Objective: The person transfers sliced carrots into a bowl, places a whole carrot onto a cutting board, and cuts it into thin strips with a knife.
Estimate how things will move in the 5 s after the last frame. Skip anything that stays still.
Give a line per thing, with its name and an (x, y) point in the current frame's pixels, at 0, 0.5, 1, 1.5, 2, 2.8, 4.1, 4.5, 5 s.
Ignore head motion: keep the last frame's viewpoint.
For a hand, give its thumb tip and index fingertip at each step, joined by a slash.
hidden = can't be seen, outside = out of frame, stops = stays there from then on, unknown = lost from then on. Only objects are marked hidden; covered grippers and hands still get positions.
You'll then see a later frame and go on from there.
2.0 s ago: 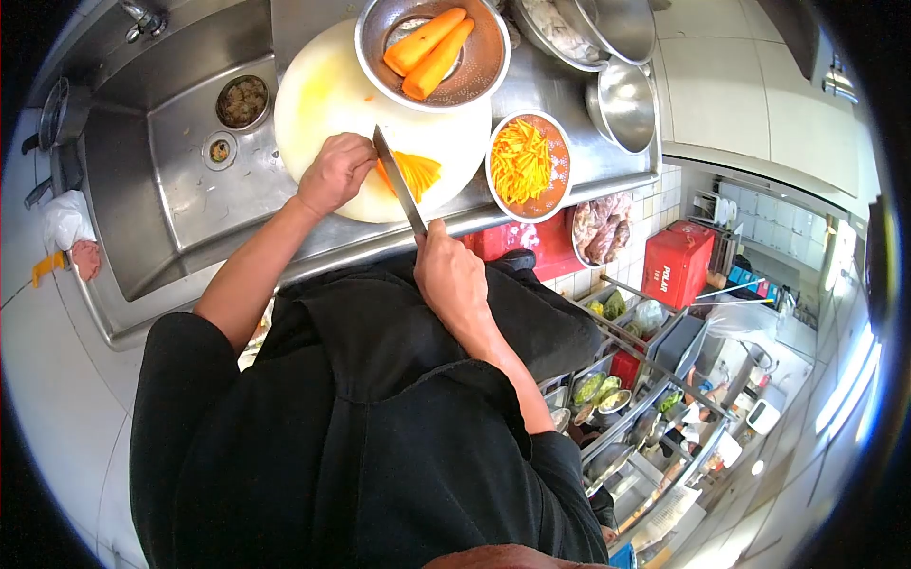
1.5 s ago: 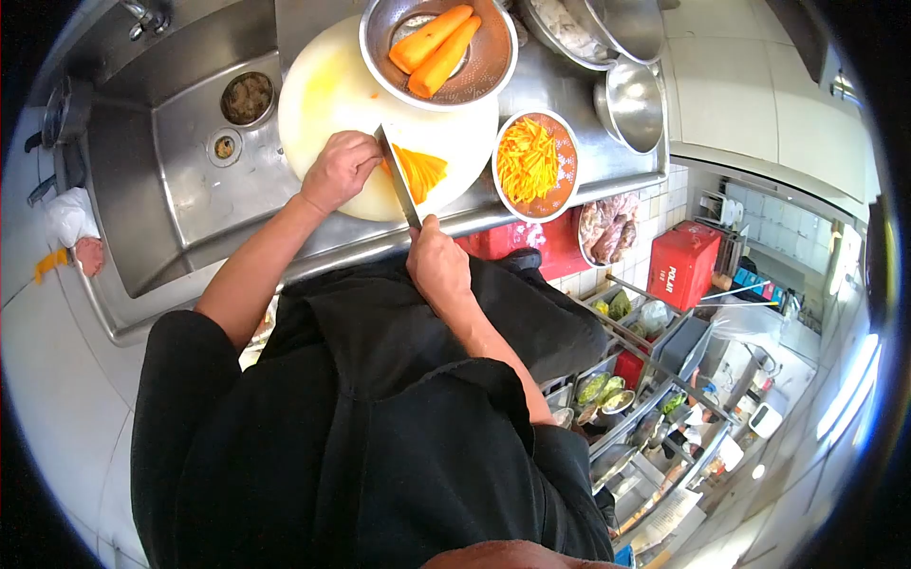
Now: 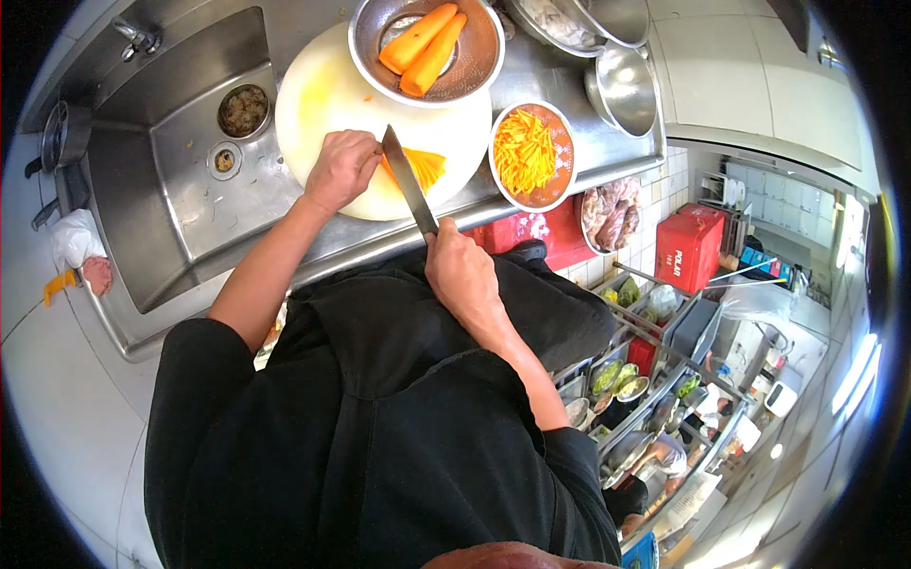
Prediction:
steel cleaver: (410, 182) (402, 179) (405, 183) (421, 184) (473, 179) (468, 192) (463, 192) stops
small carrot offcut: (387, 166) (384, 164) (283, 258) hidden hidden hidden hidden hidden hidden
left hand: (379, 158)/(377, 153) (377, 161)/(376, 153) (274, 262)/(265, 263) (312, 243)/(307, 224) (438, 209)/(434, 141) (431, 195)/(436, 160) (383, 188)/(404, 161) (372, 182)/(382, 137) (425, 191)/(423, 147)
right hand: (433, 238)/(445, 243) (416, 229)/(431, 231) (418, 223)/(436, 217) (444, 235)/(457, 237) (486, 230)/(497, 235) (478, 243)/(489, 245) (471, 244)/(481, 246) (474, 244)/(483, 245) (484, 251)/(488, 252)

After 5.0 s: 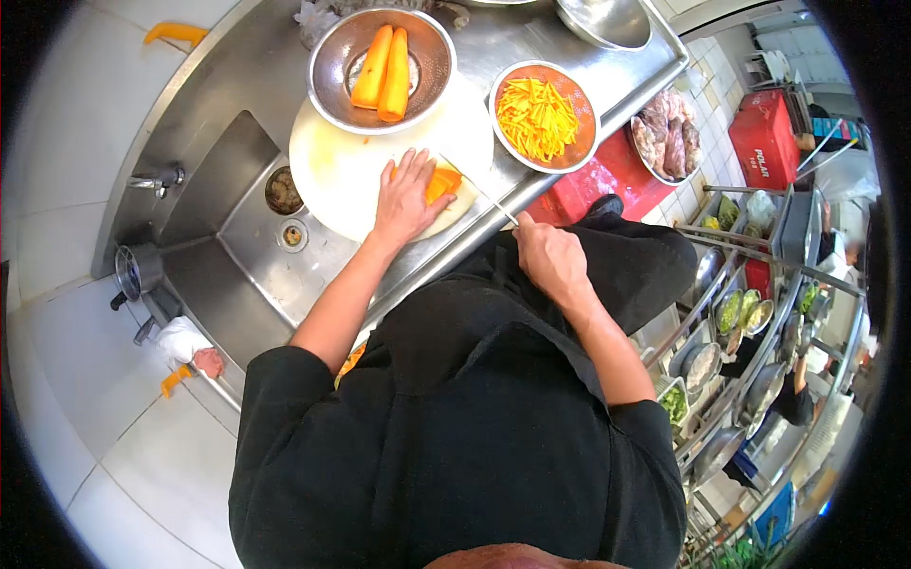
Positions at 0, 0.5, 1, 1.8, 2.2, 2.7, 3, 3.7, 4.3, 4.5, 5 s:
steel cleaver: (480, 191) (478, 203) (483, 209) (472, 205) (472, 213) (455, 197) (452, 194) (451, 198) (449, 203) (438, 200) (448, 193)
stack of carrot slices: (440, 182) (430, 190) (414, 194) (429, 183) (424, 182) (412, 180) (412, 180) (409, 180) (417, 198) (404, 198) (409, 196)
left hand: (451, 198)/(431, 159) (433, 198)/(417, 157) (384, 226)/(382, 208) (436, 207)/(434, 200) (437, 205)/(442, 193) (438, 205)/(437, 197) (437, 204)/(438, 195) (435, 204)/(437, 194) (413, 206)/(412, 194) (381, 208)/(382, 197) (385, 221)/(382, 207)
right hand: (522, 232)/(527, 231) (512, 246)/(522, 244) (515, 269)/(515, 240) (511, 240)/(510, 241) (509, 243)/(508, 238) (493, 229)/(495, 230) (493, 230)/(494, 230) (491, 234)/(494, 238) (487, 259)/(488, 227) (488, 254)/(486, 227) (487, 241)/(499, 232)

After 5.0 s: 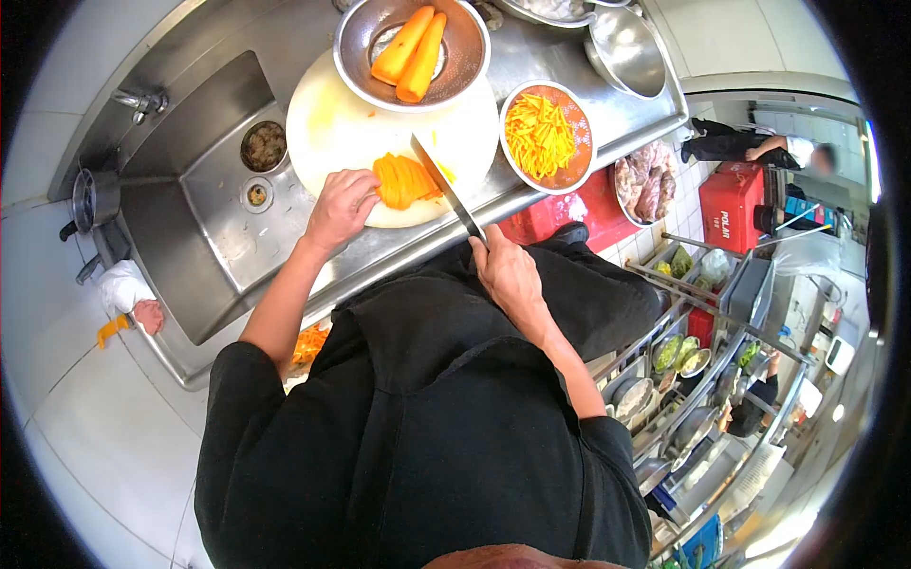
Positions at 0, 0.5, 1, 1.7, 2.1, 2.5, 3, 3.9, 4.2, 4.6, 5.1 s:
stack of carrot slices: (403, 181) (417, 176) (424, 183) (421, 184) (419, 186) (416, 186) (415, 188) (398, 183) (399, 182) (407, 183) (410, 189)
left hand: (375, 200)/(375, 185) (408, 203)/(411, 188) (412, 200)/(419, 185) (412, 200)/(417, 184) (411, 200)/(416, 185) (411, 200)/(417, 185) (412, 200)/(414, 187) (376, 210)/(369, 171) (387, 210)/(379, 185) (396, 206)/(402, 190) (397, 206)/(408, 188)
right hand: (476, 243)/(488, 236) (465, 247)/(480, 246) (476, 255)/(494, 258) (462, 242)/(476, 242) (463, 246)/(477, 247) (458, 244)/(472, 248) (451, 238)/(467, 241) (461, 241)/(475, 240) (458, 242)/(472, 239) (457, 241)/(470, 236) (464, 244)/(478, 250)

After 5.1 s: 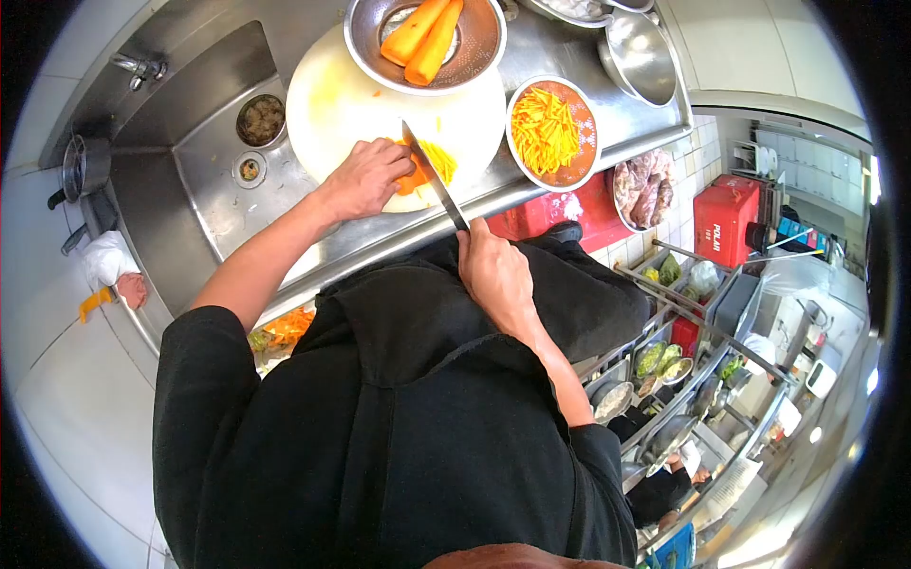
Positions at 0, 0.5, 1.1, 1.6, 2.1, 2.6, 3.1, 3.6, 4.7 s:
steel cleaver: (434, 176) (428, 168) (422, 165) (426, 172) (428, 166) (425, 166) (416, 161) (421, 167) (411, 163)
right hand: (463, 234)/(477, 242) (457, 225)/(470, 231) (447, 218)/(461, 225) (455, 229)/(468, 235) (451, 219)/(464, 224) (452, 220)/(468, 228) (442, 212)/(456, 218) (450, 220)/(466, 226) (438, 214)/(454, 218)

